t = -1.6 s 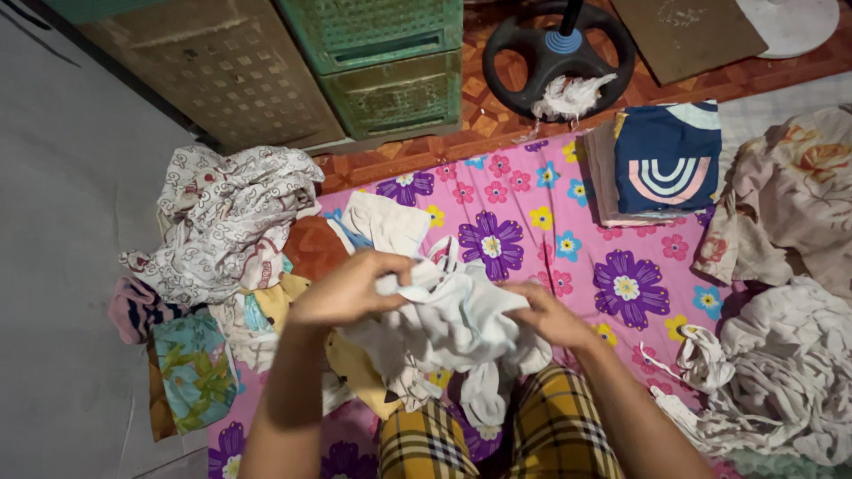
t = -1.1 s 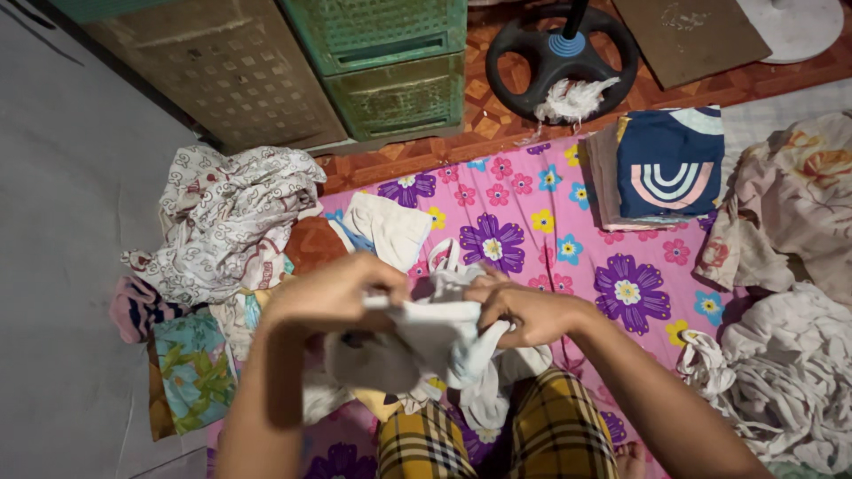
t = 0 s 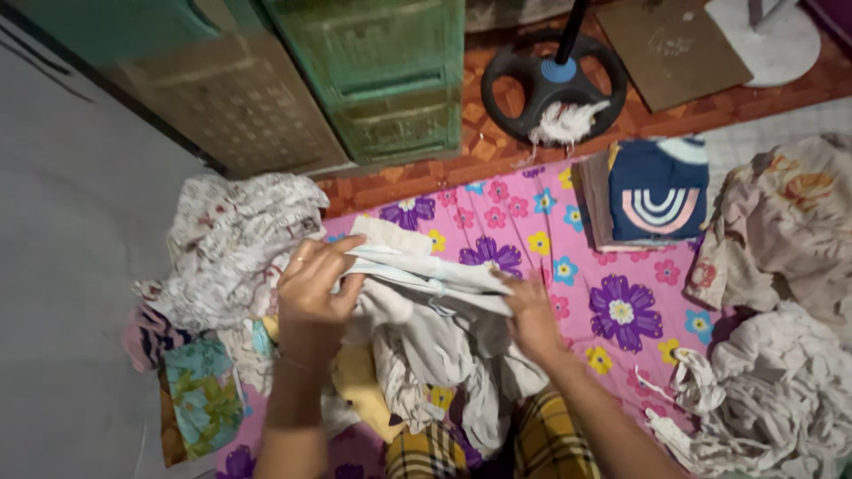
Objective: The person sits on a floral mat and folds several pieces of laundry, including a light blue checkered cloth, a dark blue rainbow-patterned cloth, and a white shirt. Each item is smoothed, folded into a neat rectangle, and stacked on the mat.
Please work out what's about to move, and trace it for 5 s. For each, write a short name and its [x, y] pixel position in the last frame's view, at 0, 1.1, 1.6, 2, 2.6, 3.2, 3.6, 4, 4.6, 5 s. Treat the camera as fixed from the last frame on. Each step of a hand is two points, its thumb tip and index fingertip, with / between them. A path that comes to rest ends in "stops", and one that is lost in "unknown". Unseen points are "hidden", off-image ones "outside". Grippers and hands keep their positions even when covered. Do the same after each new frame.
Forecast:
white shirt with light blue trim: [433, 309] [403, 150] outside outside outside [472, 214] [452, 265] [413, 282] [380, 303] [383, 319]
left hand: [361, 266]/[352, 266] outside outside outside unknown
right hand: [508, 315]/[499, 299] [640, 83]/[639, 54] outside outside outside [556, 0]/outside [508, 139]/[508, 131] [435, 158]/[435, 155] [344, 205]/[341, 198] [361, 249]/[360, 234]

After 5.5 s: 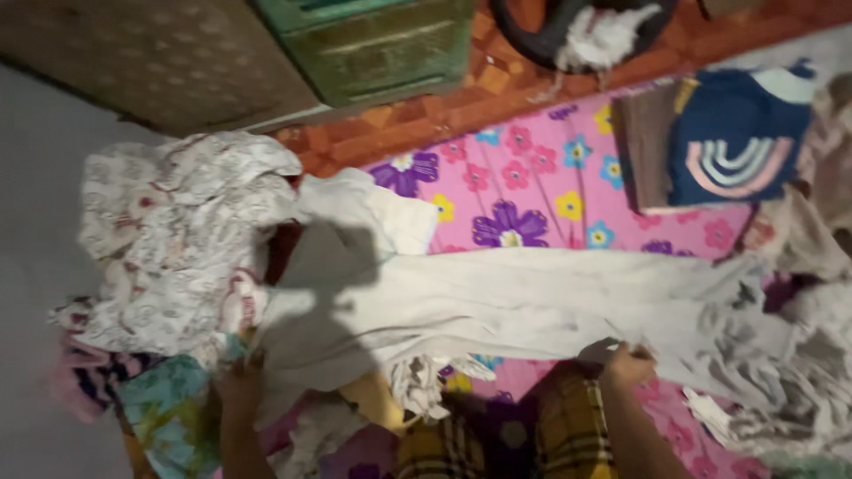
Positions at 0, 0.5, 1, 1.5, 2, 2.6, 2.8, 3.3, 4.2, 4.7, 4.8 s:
white shirt with light blue trim: [493, 303] [505, 299] [525, 284] [503, 303] [488, 304] [425, 332] [438, 330] [458, 325] [497, 340] [599, 294] [600, 283]
left hand: [261, 355]/[251, 350] [260, 348]/[247, 340] [245, 353]/[244, 344] [272, 367]/[258, 361] [273, 379]/[268, 365] [273, 415]/[269, 384] [271, 407]/[273, 382] [258, 379]/[266, 367] [288, 415]/[309, 352] [617, 380]/[603, 311] [613, 377]/[607, 324]
right hand: [633, 340]/[634, 335] [657, 299]/[654, 296] [835, 234]/[837, 221] [625, 291]/[641, 281] [342, 304]/[321, 289] [344, 233]/[334, 218] [361, 212]/[367, 203] [414, 237]/[403, 228] [339, 446]/[360, 332] [603, 310]/[597, 306] [633, 305]/[622, 297]

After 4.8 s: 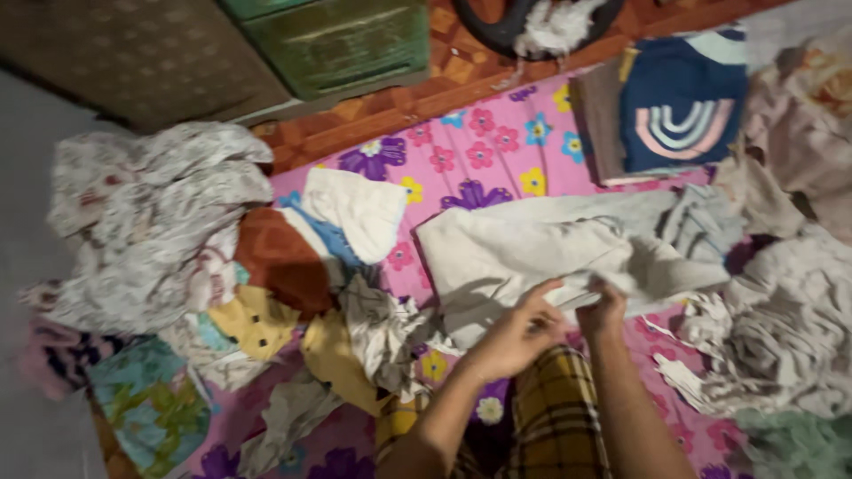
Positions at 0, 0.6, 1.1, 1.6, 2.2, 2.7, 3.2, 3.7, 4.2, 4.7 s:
white shirt with light blue trim: [559, 255] [564, 256] [562, 263] [499, 269] [562, 256] [559, 258] [554, 262] [544, 271] [549, 257] [545, 166]
left hand: [563, 332]/[557, 285] [464, 275]/[440, 275] [456, 279]/[459, 271] [412, 289]/[402, 263] [567, 297]/[553, 258] [497, 305]/[499, 288] [497, 339]/[495, 325] [489, 305]/[469, 292] [514, 285]/[508, 286] [517, 192]/[506, 183]
right hand: [598, 280]/[589, 274] [504, 304]/[525, 271] [452, 317]/[485, 271] [420, 323]/[429, 269] [626, 276]/[623, 254] [518, 242]/[508, 224] [485, 216]/[485, 207] [626, 231]/[645, 224] [573, 279]/[555, 284] [569, 179]/[554, 178]

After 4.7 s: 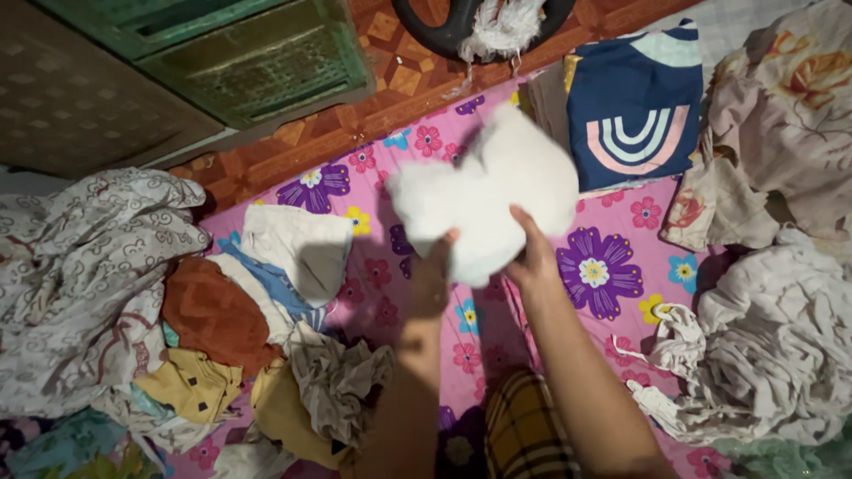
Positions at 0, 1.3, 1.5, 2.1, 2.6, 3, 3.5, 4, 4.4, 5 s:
white shirt with light blue trim: [486, 200] [468, 169] stops
small cream cloth: [298, 247] [298, 247] [296, 251] [316, 329] [358, 371] [404, 379] [436, 363] [424, 335] [439, 337] [563, 256]
left hand: [453, 234]/[447, 219] [315, 288]/[303, 275] [335, 274]/[312, 262] [317, 305]/[305, 282] [360, 374]/[368, 341] [366, 368]/[356, 364] [386, 367]/[425, 351] [375, 342]/[372, 336] [383, 345]/[365, 317] [492, 250]/[495, 232]
right hand: [516, 209]/[503, 205] [414, 314]/[411, 311] [385, 320]/[383, 314] [364, 276]/[365, 266] [406, 325]/[399, 295] [441, 356]/[427, 326] [474, 340]/[451, 339] [496, 323]/[485, 316] [515, 307]/[519, 277] [636, 233]/[630, 228]

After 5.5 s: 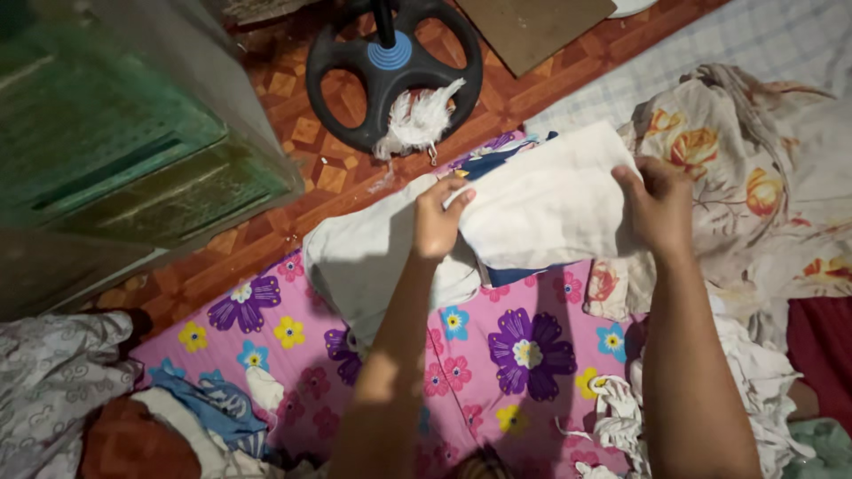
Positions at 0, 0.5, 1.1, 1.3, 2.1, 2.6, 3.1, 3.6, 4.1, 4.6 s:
small cream cloth: [546, 200] [537, 192] [529, 197] stops
rust-orange towel: [136, 442] [136, 442] [136, 442] [136, 442] [135, 444] outside outside outside outside outside
left hand: [472, 192]/[468, 184] [443, 245]/[411, 222] [350, 363]/[314, 336] [265, 434]/[230, 412] [175, 467]/[150, 459] outside outside outside outside outside/[158, 477]
right hand: [619, 174]/[621, 178] [489, 234]/[515, 187] [398, 308]/[419, 255] [322, 376]/[330, 319] outside outside outside/[314, 447] outside [255, 469]/[261, 442] [259, 422]/[268, 424]

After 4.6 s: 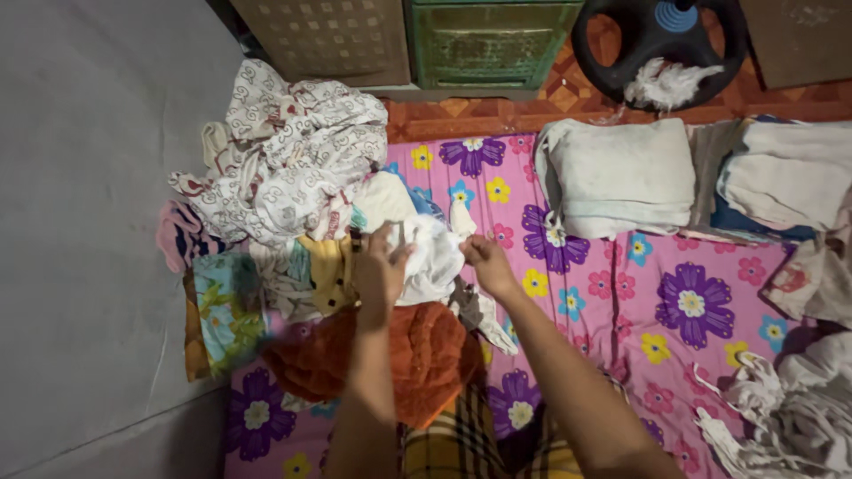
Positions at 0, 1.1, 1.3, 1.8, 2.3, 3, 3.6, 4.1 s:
white cloth with light blue checks: [426, 258] [609, 299] [617, 307] [715, 398] [671, 353] [671, 326] [694, 305] [788, 294]
left hand: [410, 249]/[388, 239] [497, 259]/[465, 245] [465, 258]/[462, 243] [649, 339]/[608, 271] [607, 242]/[628, 229] [451, 159]/[452, 166] [571, 333]/[532, 300] [477, 285]/[464, 270]
right hand: [461, 244]/[461, 252] [695, 262]/[671, 288] [770, 268]/[742, 266] [657, 290]/[646, 280] [651, 315]/[649, 287] [836, 239]/outside [828, 202]/[804, 163] outside

